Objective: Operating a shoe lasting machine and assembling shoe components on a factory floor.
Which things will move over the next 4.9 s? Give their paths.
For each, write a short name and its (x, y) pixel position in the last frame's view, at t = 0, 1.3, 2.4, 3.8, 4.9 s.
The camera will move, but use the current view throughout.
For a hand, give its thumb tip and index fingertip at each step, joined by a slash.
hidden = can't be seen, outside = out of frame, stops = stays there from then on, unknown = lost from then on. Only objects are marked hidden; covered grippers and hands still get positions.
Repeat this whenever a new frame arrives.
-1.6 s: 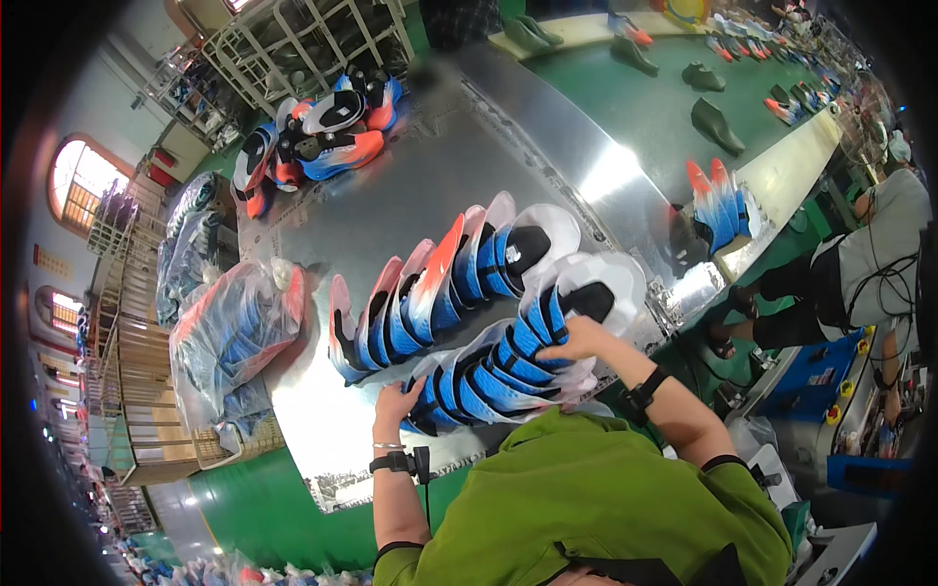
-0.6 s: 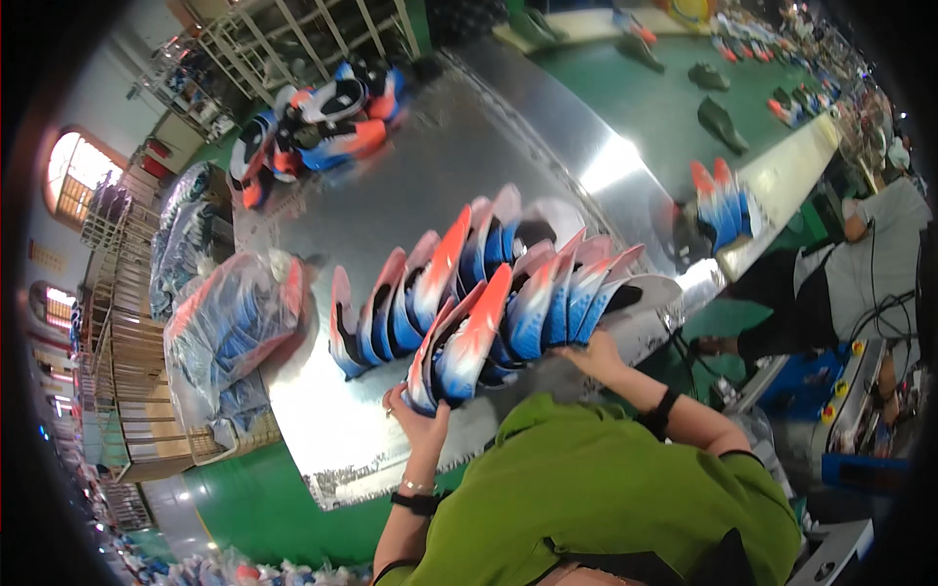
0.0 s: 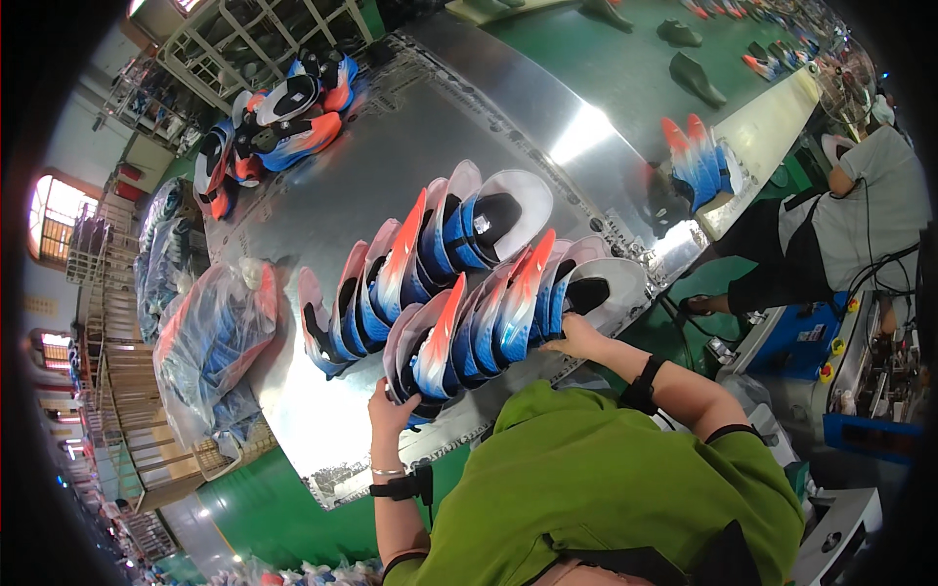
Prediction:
long nested stack of blue-orange shoe uppers: (501, 319) (479, 336) hidden hidden hidden
small stack of blue-orange shoe uppers: hidden (633, 313) (743, 378) (806, 470) (843, 422)
left hand: (420, 397)/(393, 378) (581, 370)/(586, 300) (766, 337)/(752, 356) (810, 447)/(807, 457) (841, 412)/(839, 422)
right hand: (545, 350)/(542, 331) (593, 356)/(597, 320) (778, 444)/(793, 419) (798, 456)/(813, 506) (831, 410)/(860, 441)

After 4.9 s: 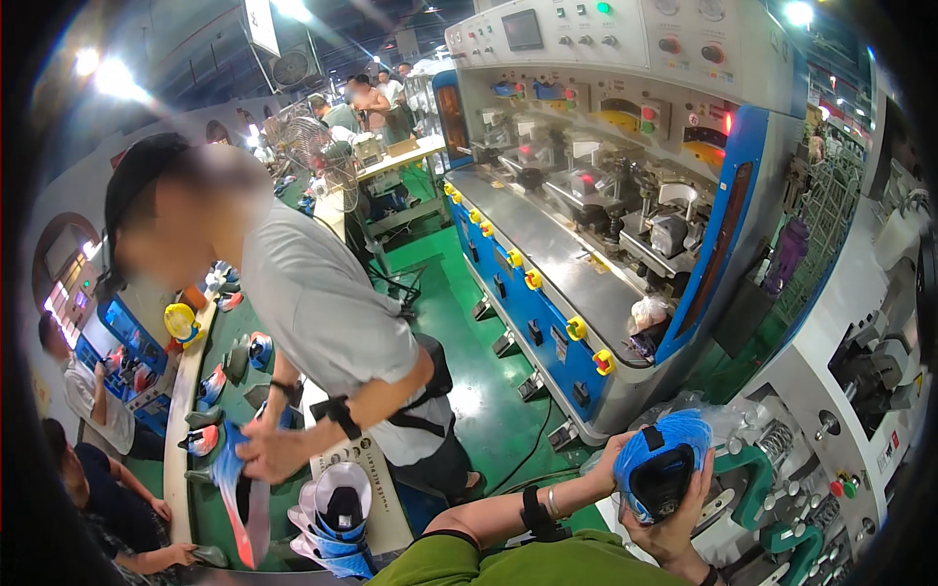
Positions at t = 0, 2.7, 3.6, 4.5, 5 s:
small stack of blue-orange shoe uppers: (663, 466) (674, 471) (813, 453) (818, 465) (845, 540)
blue-orange shoe upper: hidden (902, 345) (902, 335) (910, 364) (903, 386)
left hand: (651, 445)/(663, 442) (677, 428)/(677, 443) (850, 383)/(851, 403) (852, 401)/(851, 414) (851, 472)/(845, 497)
right hand: (633, 510)/(702, 468) (902, 298)/(923, 283) unknown

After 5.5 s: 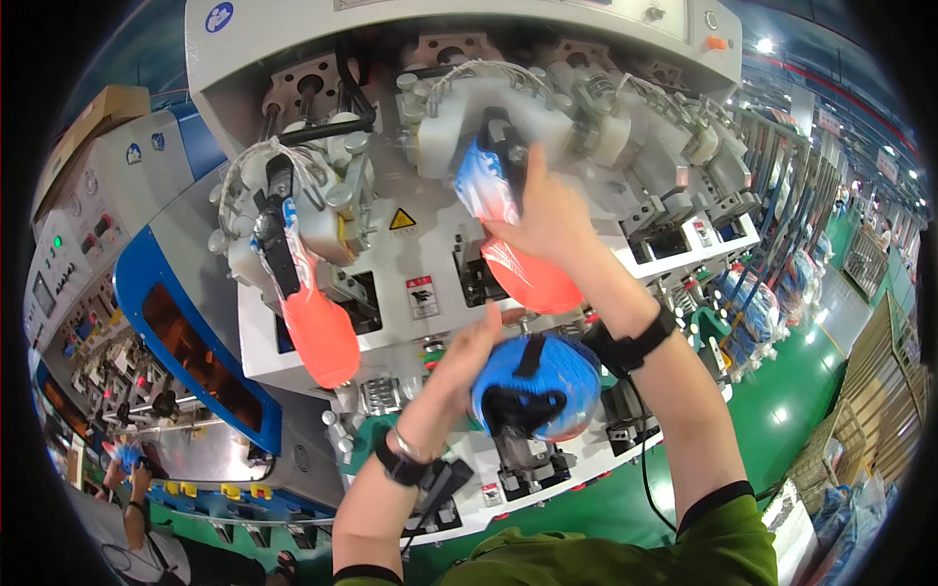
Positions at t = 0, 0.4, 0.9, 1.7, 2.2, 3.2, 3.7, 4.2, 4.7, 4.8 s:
small stack of blue-orange shoe uppers: (535, 387) (547, 352) (635, 340) hidden hidden hidden hidden hidden hidden hidden
blue-orange shoe upper: (510, 212) (527, 215) (533, 225) stops
blue-orange shoe upper: hidden hidden hidden (709, 285) (720, 284) (754, 187) (751, 198) (754, 208) stops
left hand: (499, 304)/(526, 316) (518, 285)/(535, 298) (568, 329)/(600, 341) (663, 235)/(665, 247) (663, 240)/(668, 259) (740, 217)/(741, 226) (739, 227)/(741, 237) (535, 516)/(523, 520) (429, 577)/(425, 575) (415, 566)/(410, 564)
right hand: (497, 225)/(544, 159) (607, 314)/(614, 312) (626, 399)/(677, 310) (699, 242)/(705, 217) (725, 309)/(726, 306) (729, 200)/(741, 175) (729, 286)/(733, 290) (598, 425)/(599, 419) (486, 415)/(493, 414) (558, 365)/(566, 367)

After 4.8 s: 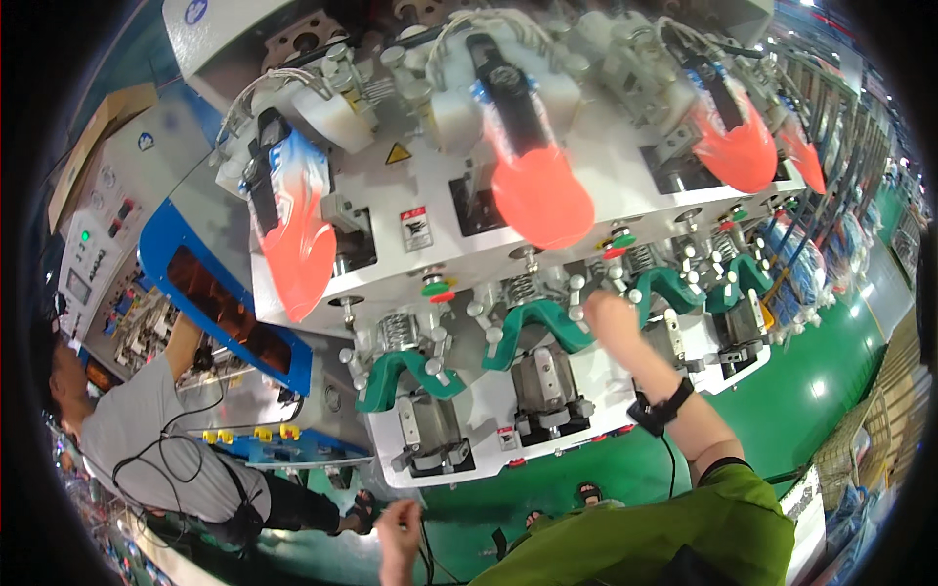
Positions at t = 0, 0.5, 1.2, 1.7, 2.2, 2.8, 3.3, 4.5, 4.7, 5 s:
blue-orange shoe upper: (290, 217) (286, 212) (296, 331) (422, 433) (418, 444) (434, 433) (437, 439) (438, 468) stops
blue-orange shoe upper: (528, 146) (528, 146) (582, 351) (552, 401) (546, 398) (560, 384) (570, 388) (606, 430) stops
left hand: (415, 508)/(411, 506) (304, 207)/(251, 201) (353, 359)/(267, 350) (449, 445)/(410, 438) (457, 469)/(415, 461) (461, 461)/(458, 470) (460, 468)/(458, 476) (728, 172)/(697, 119) (762, 145)/(724, 105) (738, 128)/(715, 95)
right hand: (579, 308)/(589, 311) (558, 141)/(607, 92) (596, 388)/(640, 334) (552, 404)/(587, 363) (556, 427)/(558, 414) (572, 413)/(564, 408) (577, 421)/(580, 422) (789, 225)/(795, 200) (822, 144)/(827, 136) (769, 270)/(771, 270)

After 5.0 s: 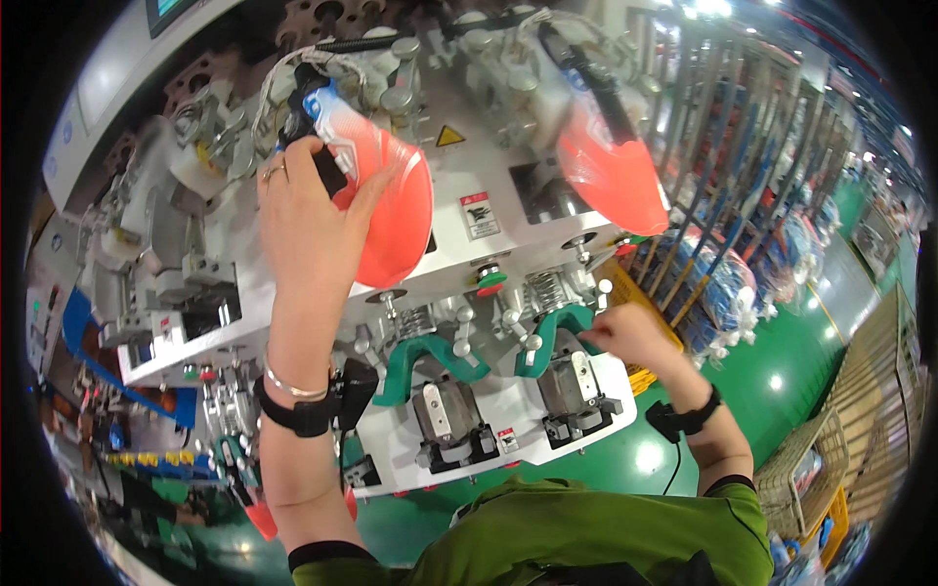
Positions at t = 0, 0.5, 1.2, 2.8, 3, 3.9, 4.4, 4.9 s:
blue-orange shoe upper: (366, 179) (330, 177) (303, 148) (459, 410) (457, 409) (461, 406) hidden hidden
blue-orange shoe upper: (604, 144) (604, 144) (593, 104) hidden (594, 383) hidden hidden hidden
left hand: (386, 178)/(320, 151) (342, 163)/(267, 171) (342, 156)/(238, 142) (479, 467)/(477, 467) (477, 466)/(476, 467) (483, 457)/(481, 464) outside outside
right hand: (586, 338)/(597, 335) (559, 313)/(568, 315) (558, 106)/(596, 58) unknown

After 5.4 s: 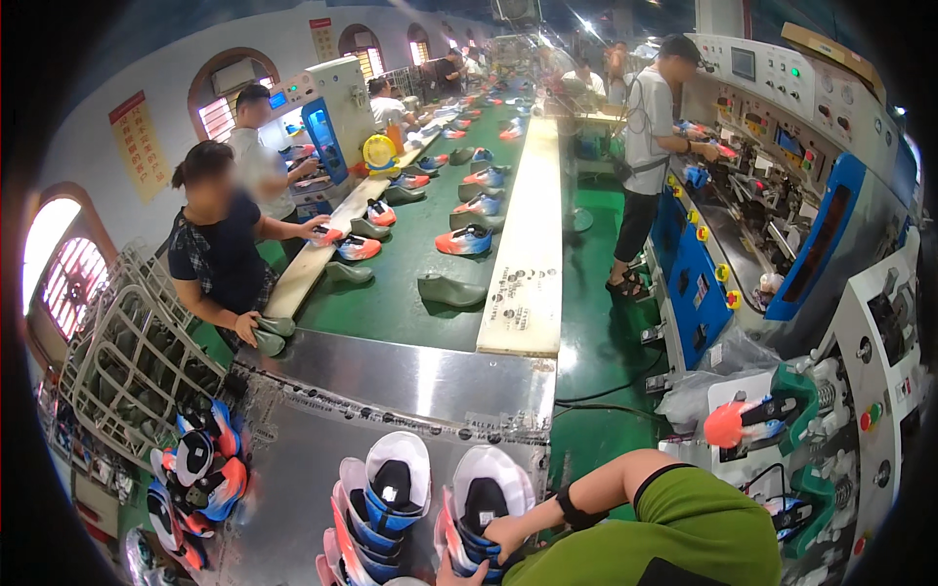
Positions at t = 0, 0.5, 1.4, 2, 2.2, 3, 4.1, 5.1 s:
small stack of blue-orange shoe uppers: (484, 516) (489, 455) (491, 445) (496, 439) (496, 424) (520, 407) (624, 279) (551, 390)
blue shoe upper with white lining: hidden hidden hidden hidden (455, 466) (460, 482) (467, 483) (471, 490)
left hand: (482, 565)/(442, 547) (468, 485)/(446, 488) (509, 509)/(453, 487) (500, 504)/(435, 494) (493, 502)/(432, 490) (532, 460)/(478, 426) (494, 482)/(474, 476) (498, 477)/(485, 476)
right hand: (502, 563)/(491, 547) (516, 489)/(501, 470) (511, 496)/(499, 475) (507, 481)/(491, 463) (509, 469)/(488, 451) (527, 453)/(512, 445) (647, 293)/(635, 283) (562, 399)/(540, 384)

